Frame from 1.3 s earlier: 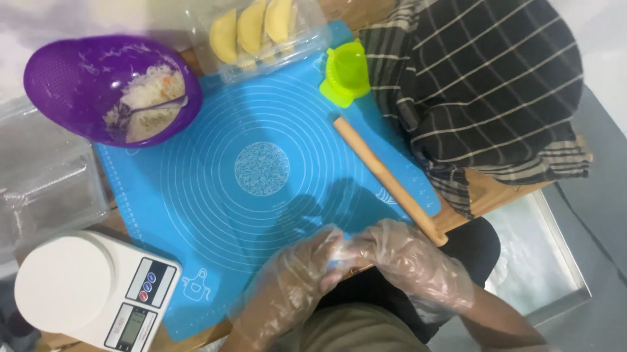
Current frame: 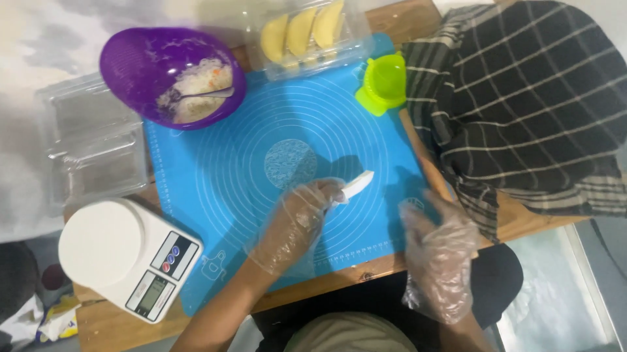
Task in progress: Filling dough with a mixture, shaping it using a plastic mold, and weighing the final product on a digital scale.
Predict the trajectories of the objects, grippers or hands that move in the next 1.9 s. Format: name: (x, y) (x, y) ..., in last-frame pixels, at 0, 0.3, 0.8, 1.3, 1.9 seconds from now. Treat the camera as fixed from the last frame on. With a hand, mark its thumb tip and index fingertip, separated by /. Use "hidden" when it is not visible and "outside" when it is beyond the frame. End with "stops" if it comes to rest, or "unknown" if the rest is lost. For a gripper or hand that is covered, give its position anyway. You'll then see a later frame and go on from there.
white tissue: (356, 185) (365, 176) (351, 181) outside (452, 17)
left hand: (328, 210)/(333, 205) (335, 191)/(343, 187) (330, 182)/(337, 183) (376, 4)/outside (384, 139)/(393, 120)
right hand: (403, 212)/(414, 202) (397, 226)/(409, 199) (392, 244)/(377, 229) (418, 260)/(410, 248) (432, 263)/(430, 253)

